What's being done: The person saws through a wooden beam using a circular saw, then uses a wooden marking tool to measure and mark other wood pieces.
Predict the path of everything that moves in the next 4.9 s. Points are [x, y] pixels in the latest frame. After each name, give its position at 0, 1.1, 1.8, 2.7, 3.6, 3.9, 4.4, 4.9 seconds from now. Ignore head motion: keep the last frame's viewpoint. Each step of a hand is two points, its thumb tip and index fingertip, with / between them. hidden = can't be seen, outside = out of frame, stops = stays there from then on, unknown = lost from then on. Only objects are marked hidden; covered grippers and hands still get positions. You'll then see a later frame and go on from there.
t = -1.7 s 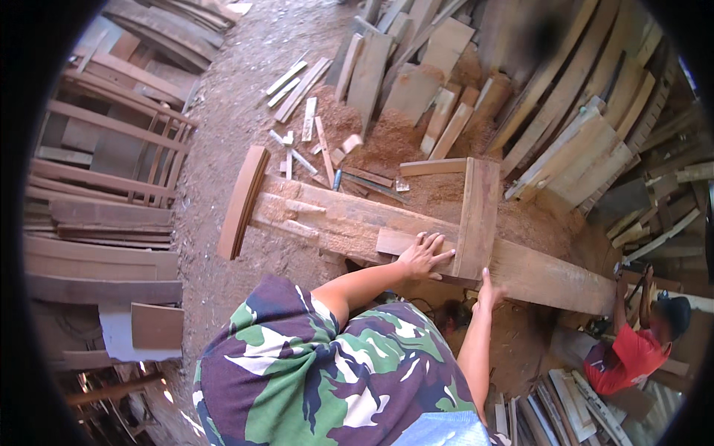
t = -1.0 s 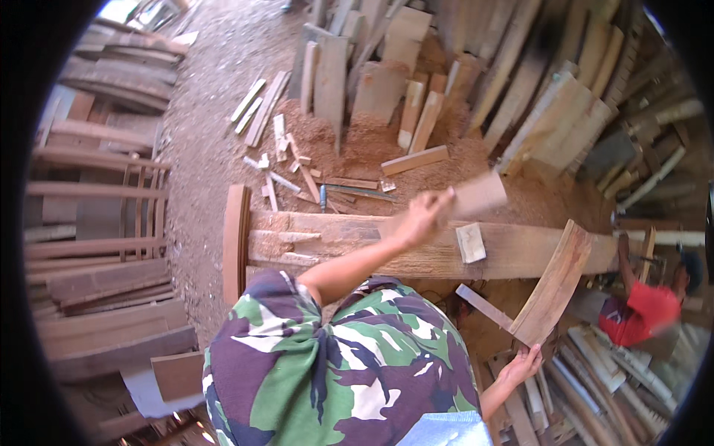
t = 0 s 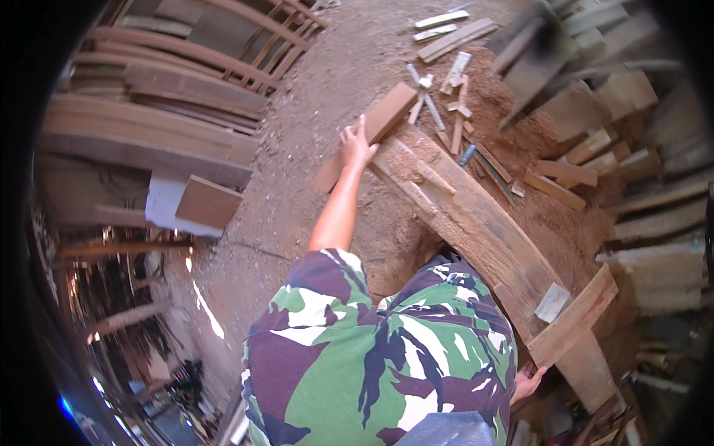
L-shaped wooden marking guide: [571, 318] [569, 354] [545, 383] [553, 354] [570, 289] [572, 287] [573, 288] [566, 259]
reddish wooden plank: [365, 136] [501, 187] [525, 264] [529, 274] [534, 294] [530, 291] [532, 292] [535, 269]
left hand: [380, 145]/[363, 114] [506, 201]/[500, 159] [519, 250]/[518, 251] [519, 285]/[540, 267] [512, 310]/[546, 284] [512, 306]/[542, 294] [513, 305]/[542, 300] [504, 283]/[535, 277]
right hand: [546, 369]/[542, 362] [535, 395]/[535, 384] [503, 410]/[505, 403] [508, 386]/[507, 384] [538, 324]/[535, 322] [544, 326]/[542, 323] [548, 326]/[545, 322] [537, 305]/[557, 313]

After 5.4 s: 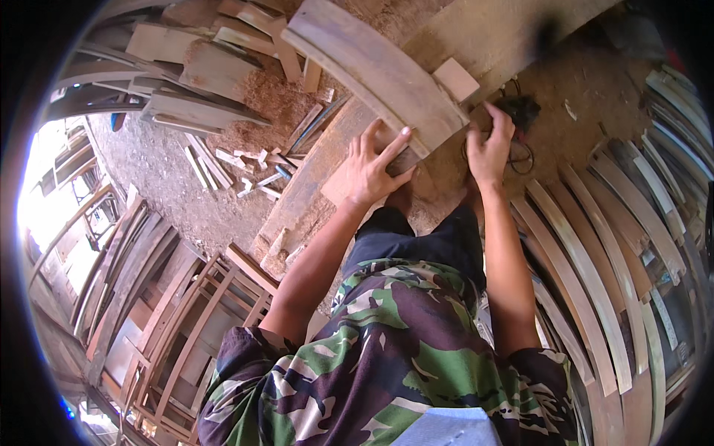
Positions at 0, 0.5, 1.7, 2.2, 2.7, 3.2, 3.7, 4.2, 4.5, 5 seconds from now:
red circular saw: [518, 113] [518, 113] [524, 117] [567, 159] [527, 189] [468, 166] [461, 173] [452, 177] [448, 174] [442, 174]
left hand: [408, 170]/[407, 131] [412, 168]/[414, 130] [388, 185]/[376, 147] [402, 158]/[402, 122] [400, 155]/[404, 119] [406, 152]/[391, 112] [409, 153]/[365, 116] [413, 155]/[372, 118] [411, 155]/[377, 119] [411, 158]/[383, 129]
right hand: [462, 121]/[482, 102] [460, 115]/[464, 105] [501, 128]/[503, 113] [574, 168]/[574, 157] [532, 226]/[540, 216] [479, 197]/[483, 184] [474, 195]/[479, 189] [462, 195]/[472, 189] [463, 192]/[475, 187] [464, 184]/[473, 185]

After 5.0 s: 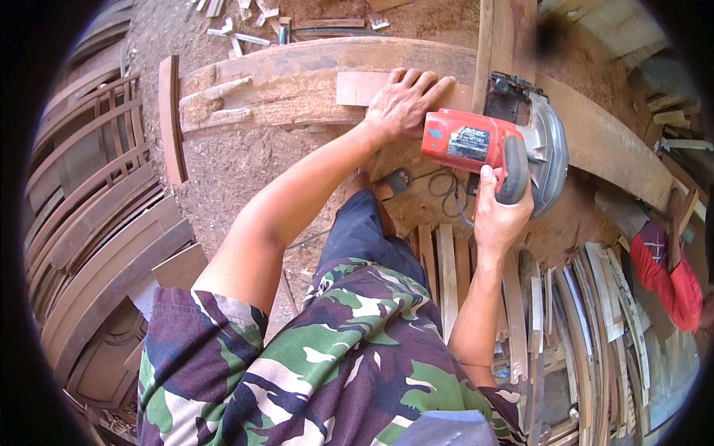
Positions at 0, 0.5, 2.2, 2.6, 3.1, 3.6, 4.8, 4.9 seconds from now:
red circular saw: [499, 143] [503, 159] [491, 193] [471, 182] stops
left hand: [440, 116]/[450, 79] [439, 142]/[446, 93] [327, 98]/[303, 55] [392, 110]/[399, 50] [434, 116]/[439, 59] [438, 126]/[444, 66] [424, 123]/[440, 66] [428, 123]/[442, 68]
right hand: [489, 166]/[493, 173] [493, 156]/[501, 155] [462, 181]/[463, 182] [386, 204]/[385, 196] [451, 161]/[467, 157] [461, 114]/[472, 125] [460, 116]/[460, 118] [468, 115]/[466, 117]

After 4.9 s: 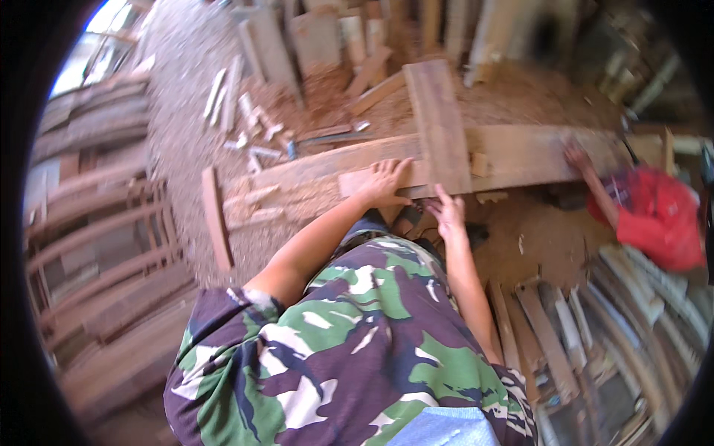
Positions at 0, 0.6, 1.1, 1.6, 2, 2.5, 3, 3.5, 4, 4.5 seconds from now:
L-shaped wooden marking guide: [437, 128] [498, 176] [493, 180] [483, 164] [483, 173] [483, 175] [485, 192] [478, 177] [458, 137] [454, 152]
reddish wooden plank: [402, 176] [403, 174] [398, 168] [396, 168] [360, 136] [343, 52] [365, 70] [344, 85] stops
left hand: [410, 202]/[408, 157] [406, 190]/[404, 154] [402, 187]/[402, 151] [404, 189]/[400, 156] [348, 163]/[325, 132] [328, 72]/[298, 57] [357, 70]/[327, 47] [290, 176]/[268, 163] [233, 212]/[215, 210] [223, 203]/[200, 209]
right hand: [437, 187]/[438, 188] [488, 228]/[486, 225] [472, 221]/[467, 221] [478, 217]/[469, 216] [487, 215]/[476, 216] [485, 233]/[478, 230] [482, 260]/[477, 253] [495, 233]/[481, 236] [491, 189]/[480, 204] [486, 208]/[477, 216]

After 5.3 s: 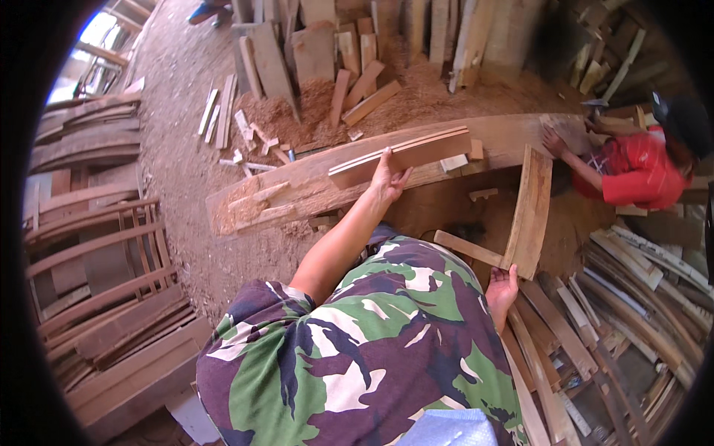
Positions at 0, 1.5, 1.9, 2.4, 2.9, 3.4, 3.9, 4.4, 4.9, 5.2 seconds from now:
L-shaped wooden marking guide: [529, 212] [503, 241] [503, 205] [502, 221] [468, 139] [451, 126] [454, 127] [452, 127] [452, 128] [449, 135]
reddish wooden plank: [399, 157] [413, 168] [413, 168] [420, 167] [415, 169] [425, 168] stops
left hand: [386, 146]/[394, 154] [370, 117]/[350, 115] [351, 135]/[331, 115] [421, 181]/[417, 153] [428, 184]/[421, 150] [428, 191]/[427, 150] [424, 192]/[429, 152] [425, 192]/[428, 152] [419, 194]/[428, 151] [415, 195]/[421, 150]
right hand: [515, 266]/[510, 260] [489, 296]/[481, 288] [491, 268]/[491, 260] [478, 281]/[480, 275] [460, 200]/[459, 196] [446, 178]/[441, 178] [449, 176]/[443, 176] [452, 175]/[441, 176] [452, 172]/[440, 178] [456, 189]/[445, 192]

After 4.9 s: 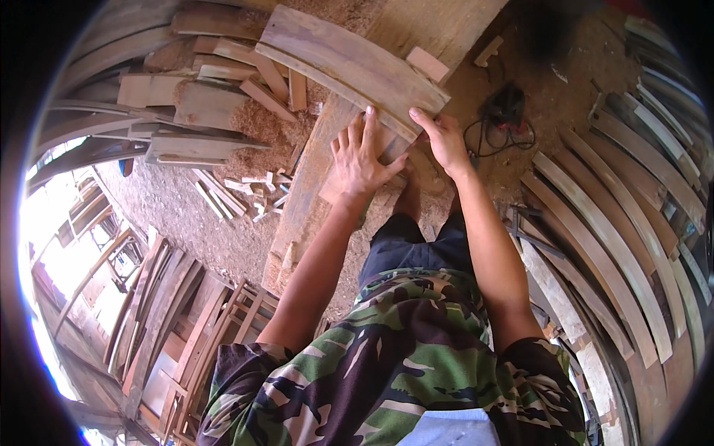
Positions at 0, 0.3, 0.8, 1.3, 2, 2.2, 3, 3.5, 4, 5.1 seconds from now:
red circular saw: [504, 111] [504, 111] [504, 111] [534, 123] [480, 153] [467, 152] [453, 143] [443, 133] [431, 117] [423, 106]
L-shaped wooden marking guide: [353, 71] [327, 77] stops
left hand: [403, 158]/[367, 108] [401, 163]/[359, 114] [366, 200]/[318, 169] [396, 166]/[354, 117] [402, 151]/[370, 102] [404, 150]/[371, 103] [407, 150]/[364, 105] [403, 149]/[368, 105] [395, 138]/[370, 103] [407, 142]/[373, 104]
right hand: [414, 109]/[410, 120] [440, 117]/[433, 125] [480, 138]/[485, 125] [541, 125]/[541, 121] [489, 195]/[496, 176] [475, 191]/[481, 173] [456, 183]/[469, 175] [448, 171]/[455, 160] [434, 154]/[445, 148] [426, 142]/[432, 128]

